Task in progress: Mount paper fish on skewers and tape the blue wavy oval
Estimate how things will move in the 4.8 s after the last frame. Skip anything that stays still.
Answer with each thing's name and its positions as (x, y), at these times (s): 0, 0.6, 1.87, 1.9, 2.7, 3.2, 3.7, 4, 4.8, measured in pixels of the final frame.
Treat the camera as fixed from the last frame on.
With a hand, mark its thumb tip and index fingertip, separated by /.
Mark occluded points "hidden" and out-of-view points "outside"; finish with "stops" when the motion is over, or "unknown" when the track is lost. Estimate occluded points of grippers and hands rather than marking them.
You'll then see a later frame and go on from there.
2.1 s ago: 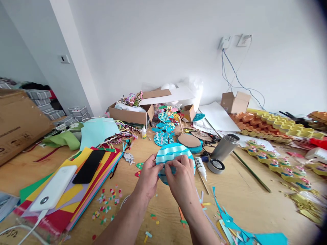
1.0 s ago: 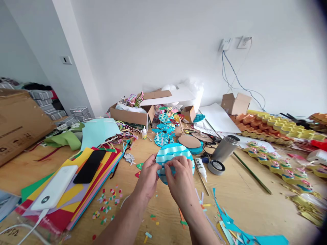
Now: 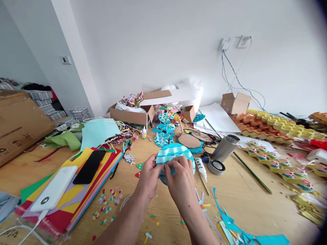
blue oval with wavy paper strips: (174, 163) (172, 163) (171, 167) (171, 167) (170, 168) (169, 168) stops
left hand: (169, 164)/(167, 157) (165, 163)/(164, 154) (163, 164)/(160, 153) (163, 163)/(160, 154) (162, 165)/(162, 156) (161, 164)/(161, 157) stops
right hand: (167, 165)/(165, 168) (167, 166)/(163, 169) (182, 162)/(182, 152) (182, 162)/(182, 152) (181, 162)/(181, 152) (180, 164)/(180, 153) (181, 164)/(179, 153) (179, 163)/(177, 154) (178, 165)/(176, 155)

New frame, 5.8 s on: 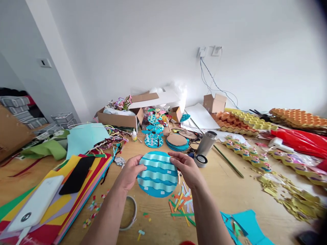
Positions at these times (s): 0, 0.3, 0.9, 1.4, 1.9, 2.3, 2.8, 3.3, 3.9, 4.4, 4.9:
blue oval with wavy paper strips: (157, 174) (159, 174) (154, 196) (150, 195) (151, 198) (146, 195) (148, 196) (152, 194) (162, 186) (159, 187) (159, 187)
roll of white double-sided tape: (126, 213) (126, 213) (126, 213) (126, 213) (126, 213) (126, 213) (126, 213) (126, 213) (126, 213) (127, 211) (131, 208)
left hand: (149, 167)/(151, 160) (149, 166)/(153, 158) (149, 169)/(150, 168) (145, 171)/(148, 165) (146, 175)/(149, 165) (140, 173)/(144, 164) (143, 175)/(146, 167) (145, 170)/(146, 163) (141, 171)/(143, 168) (127, 228)/(127, 227) (127, 222)/(130, 225)
right hand: (170, 157)/(168, 154) (171, 158)/(170, 154) (159, 169)/(157, 165) (155, 172)/(154, 168) (155, 172)/(154, 167) (153, 170)/(152, 168) (153, 174)/(152, 170) (158, 173)/(156, 169) (169, 171)/(168, 170) (158, 171)/(156, 170) (137, 207)/(132, 214)

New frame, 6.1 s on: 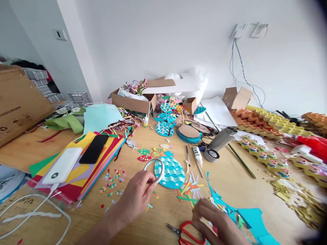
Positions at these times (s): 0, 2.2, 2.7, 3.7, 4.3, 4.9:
roll of white double-sided tape: (154, 171) (150, 174) (149, 176) (150, 179) (143, 184) (136, 192)
red-handled scissors: (184, 233) (173, 198) (166, 196) (168, 198) (163, 200) (165, 205)
small snippet of white tape: hidden hidden hidden hidden (154, 175) (154, 187)
left hand: (153, 182)/(154, 184) (151, 173)/(152, 171) (150, 175)/(153, 173) (152, 176)/(155, 176) (143, 182)/(148, 178) (146, 186)/(147, 190)
right hand: (190, 208)/(191, 219) (167, 204)/(162, 201) (159, 194)/(161, 204) (159, 192)/(165, 204) (159, 198)/(164, 208) (167, 208)/(167, 206)

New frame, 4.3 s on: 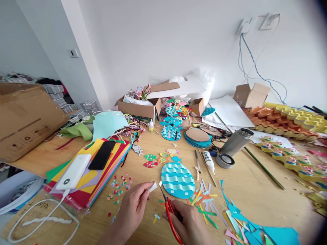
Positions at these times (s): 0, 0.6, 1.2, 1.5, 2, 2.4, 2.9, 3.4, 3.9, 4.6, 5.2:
blue oval with wavy paper strips: (178, 180) (178, 180) (178, 180) (178, 180) (178, 180) (178, 180) (178, 180) (177, 181) (175, 183) (173, 172) (173, 172)
roll of white double-sided tape: (149, 193) (142, 201) stops
red-handled scissors: (170, 211) (173, 218) (176, 227) (180, 232) (185, 241) stops
small snippet of white tape: (160, 183) (160, 196) (161, 200) (163, 193) (173, 204) (176, 204) (193, 165) (193, 165) (192, 165) (175, 151) (172, 154)
left hand: (149, 191)/(154, 186) (152, 196)/(153, 199) (160, 198)/(160, 201) (163, 193)/(161, 194) (168, 205)/(170, 205) (172, 205)/(173, 203) (165, 166)/(163, 164) (167, 164)/(165, 162) (169, 163)/(168, 162) (169, 152)/(171, 150) (171, 153)/(173, 152)
right hand: (166, 209)/(171, 221) (174, 221)/(175, 219) (180, 230)/(181, 230) unknown

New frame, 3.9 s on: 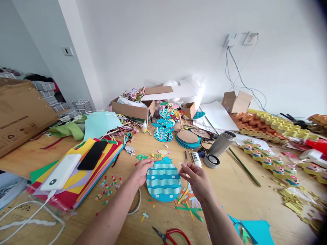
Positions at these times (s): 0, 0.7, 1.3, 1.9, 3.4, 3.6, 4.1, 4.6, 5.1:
blue oval with wavy paper strips: (163, 182) (161, 170) stops
small snippet of white tape: (180, 164) (165, 151) (162, 153) (162, 154) (161, 155) (161, 155) (160, 155) hidden hidden
left hand: (158, 162)/(158, 162) (158, 151)/(161, 150) (160, 153)/(162, 152) (161, 152)/(163, 152) (161, 153)/(163, 153) (161, 153)/(163, 152) (161, 153)/(163, 152) (162, 156)/(162, 153) (160, 156)/(161, 154)
right hand: (183, 163)/(182, 168) (166, 151)/(166, 153) (164, 152)/(163, 155) (163, 153)/(162, 156) stops

